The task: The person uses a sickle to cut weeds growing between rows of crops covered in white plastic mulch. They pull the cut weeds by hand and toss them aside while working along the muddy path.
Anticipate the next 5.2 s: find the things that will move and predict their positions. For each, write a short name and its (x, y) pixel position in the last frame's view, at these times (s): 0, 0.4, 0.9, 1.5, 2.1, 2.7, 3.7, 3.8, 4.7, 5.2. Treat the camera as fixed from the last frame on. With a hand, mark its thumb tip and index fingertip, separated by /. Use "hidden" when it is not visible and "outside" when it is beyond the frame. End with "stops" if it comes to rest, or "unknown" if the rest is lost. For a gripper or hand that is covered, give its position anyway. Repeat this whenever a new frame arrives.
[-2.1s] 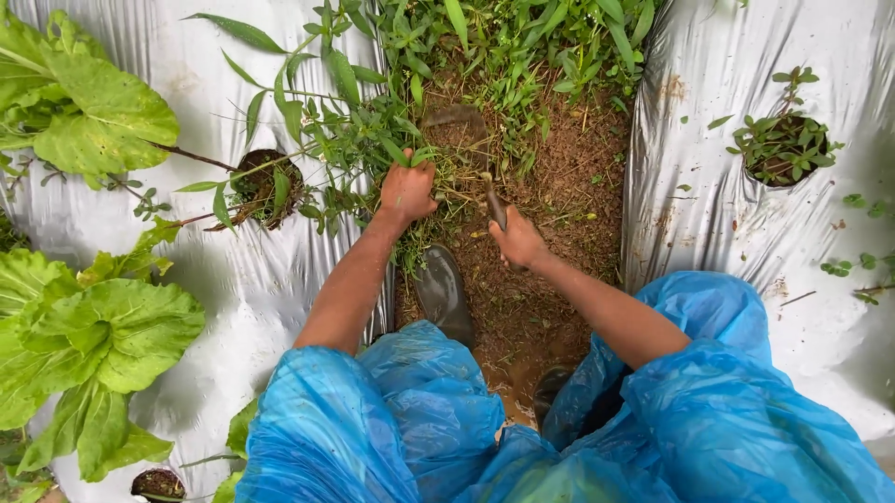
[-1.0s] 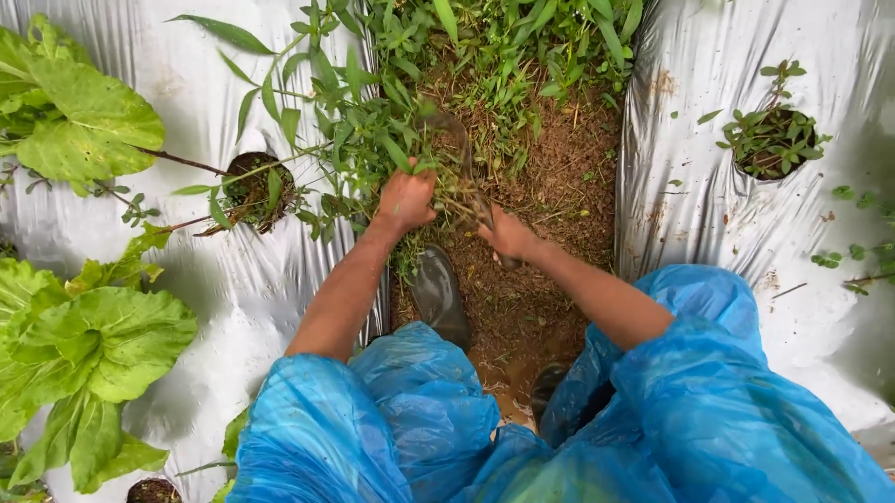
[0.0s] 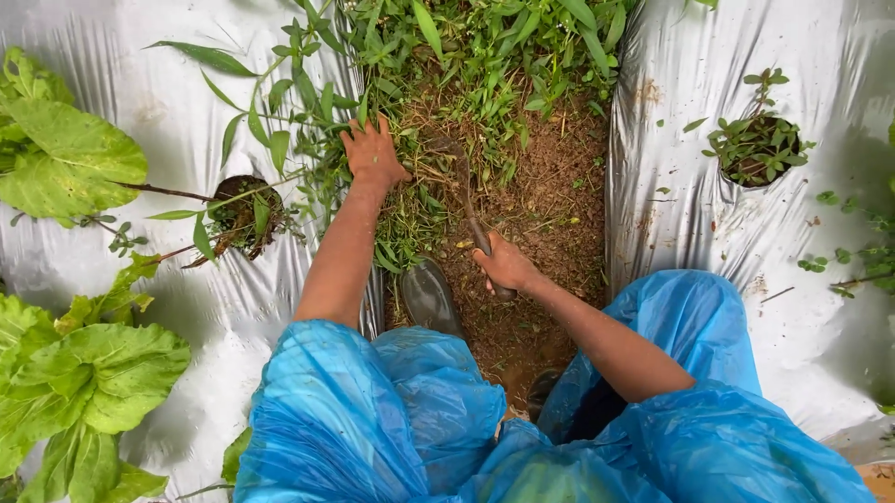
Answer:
curved metal sickle: (466, 198) (489, 147) (472, 133) (458, 141) (463, 194) (468, 207) (498, 114) (496, 127) (468, 218) (460, 192)
bunch of green weeds: (389, 189) (369, 164) (365, 169) (374, 183) (373, 198) (377, 201) (376, 208) (376, 208) (381, 212) (380, 215)
left hand: (412, 183)/(381, 120) (414, 178)/(385, 119) (400, 169)/(375, 131) (402, 180)/(384, 147) (401, 194)/(387, 158) (408, 196)/(394, 174) (418, 207)/(394, 171) (418, 209)/(396, 173) (420, 220)/(406, 188) (413, 214)/(410, 181)
right hand: (476, 253)/(482, 253) (489, 215)/(496, 217) (478, 203)/(484, 205) (476, 203)/(485, 198) (476, 250)/(480, 249) (476, 263)/(482, 263) (478, 175)/(483, 176) (471, 195)/(479, 193) (482, 274)/(483, 272) (472, 245)/(478, 237)

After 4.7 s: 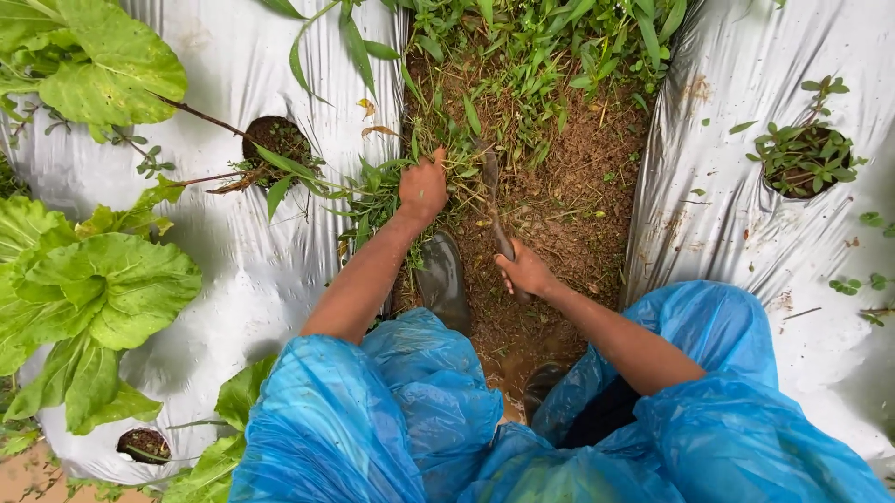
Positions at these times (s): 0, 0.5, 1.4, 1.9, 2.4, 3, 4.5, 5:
curved metal sickle: (492, 198) (488, 170) (487, 192) (495, 174) (530, 106) (521, 134) (520, 230) (581, 183)
bunch of green weeds: (406, 182) (404, 184) (409, 186) (409, 184) (409, 174) (410, 166) (426, 187) (420, 182)
left hand: (443, 195)/(434, 161) (437, 188)/(439, 154) (441, 193)/(451, 163) (440, 192)/(451, 162) (456, 197)/(442, 143) (460, 194)/(436, 126) (463, 234)/(469, 166) (454, 218)/(452, 147)
right hand: (498, 256)/(499, 255) (493, 225)/(500, 218) (499, 245)/(500, 242) (500, 231)/(505, 225) (516, 184)/(523, 178) (513, 201)/(519, 197) (536, 283)/(544, 268) (574, 260)/(576, 258)

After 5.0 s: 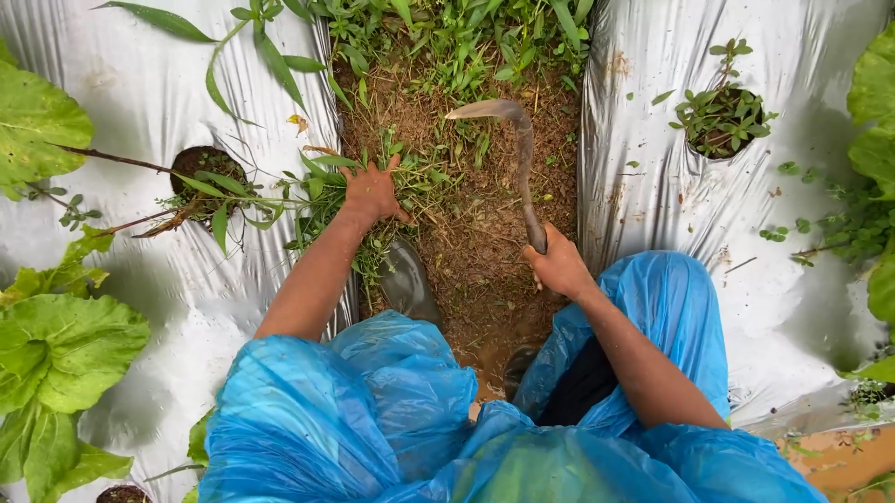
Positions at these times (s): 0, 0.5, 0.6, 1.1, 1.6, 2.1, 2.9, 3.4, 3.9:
curved metal sickle: (524, 175) (530, 168) (529, 164) (493, 177) (451, 200) (492, 133) (555, 131) (596, 165) (491, 182)
bunch of green weeds: (371, 193) (376, 188) (383, 162) (365, 136) (403, 152) (455, 174) (425, 113) stops
left hand: (410, 223)/(397, 153) (377, 192)/(388, 156) (378, 180)/(373, 163) (365, 163)/(349, 166) (388, 188)/(383, 145) (426, 199)/(443, 185) (409, 163)/(407, 86) (449, 104)/(462, 34) (413, 117)/(386, 79)
right hand: (529, 250)/(531, 247) (525, 239)/(526, 241) (526, 237)/(525, 239) (503, 246)/(505, 243) (466, 252)/(470, 247) (519, 203)/(519, 195) (541, 195)/(541, 195) (576, 219)/(570, 214) (492, 214)/(501, 218)

